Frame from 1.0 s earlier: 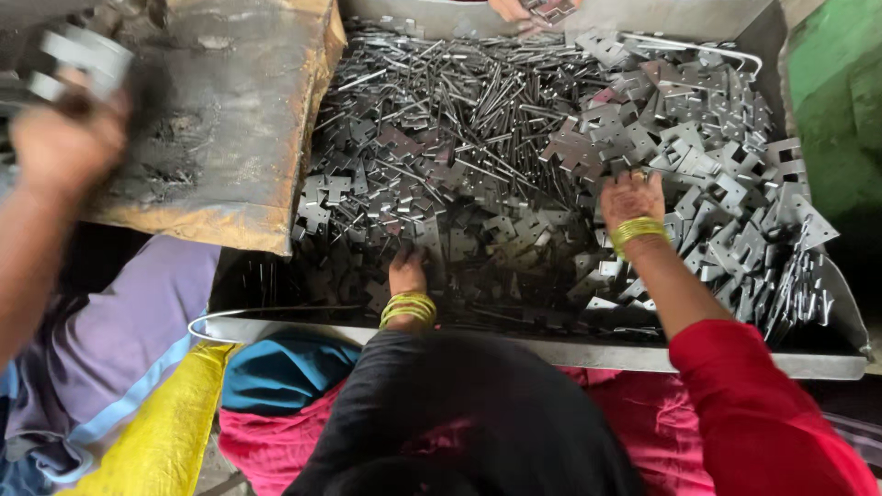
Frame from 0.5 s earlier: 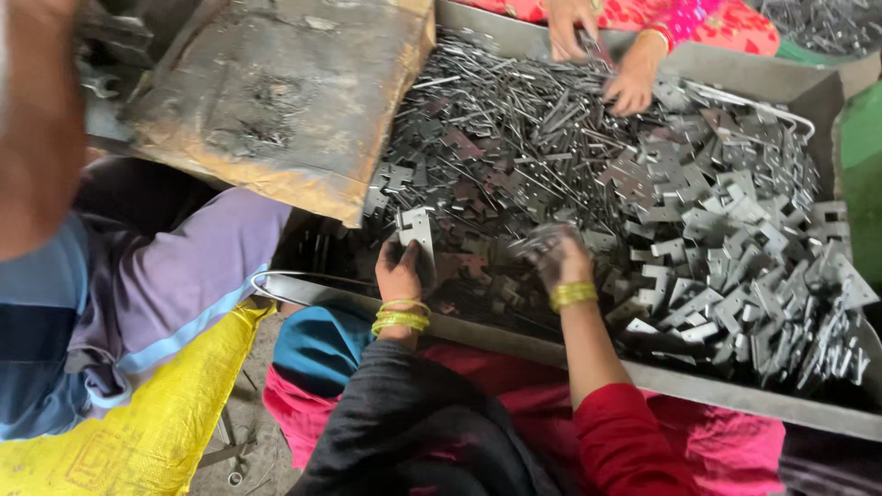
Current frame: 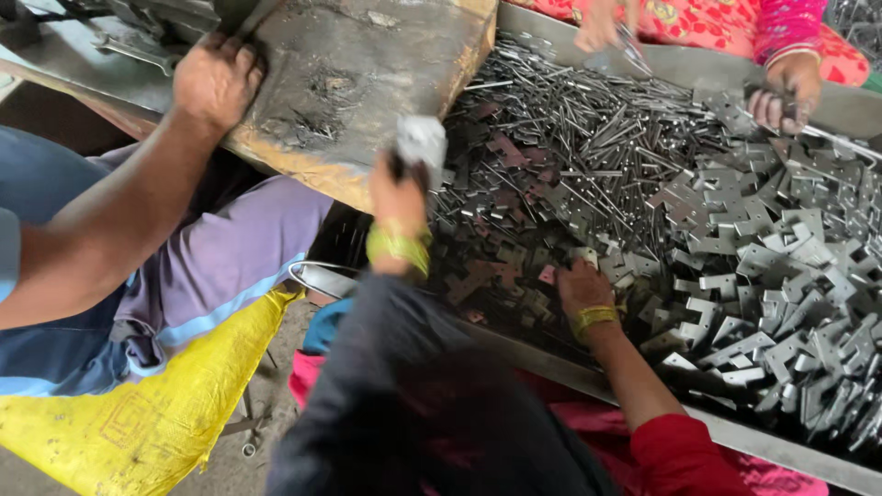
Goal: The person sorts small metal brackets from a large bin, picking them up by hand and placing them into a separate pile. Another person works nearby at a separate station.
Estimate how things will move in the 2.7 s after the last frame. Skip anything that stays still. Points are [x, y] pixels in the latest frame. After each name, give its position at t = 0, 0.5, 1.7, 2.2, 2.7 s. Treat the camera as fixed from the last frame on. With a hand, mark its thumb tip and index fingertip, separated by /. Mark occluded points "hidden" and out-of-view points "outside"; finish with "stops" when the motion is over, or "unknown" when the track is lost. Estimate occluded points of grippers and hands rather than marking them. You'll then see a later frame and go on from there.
notched metal hinge bracket: [420, 147] [338, 121] hidden hidden hidden
left hand: [408, 174]/[394, 149] [457, 249]/[449, 249] [471, 253]/[466, 245] [464, 251]/[452, 233] [468, 251]/[457, 233]
right hand: [561, 278]/[565, 270] [555, 283]/[558, 265] [756, 249]/[738, 246] [554, 303]/[546, 299] [545, 275]/[558, 246]

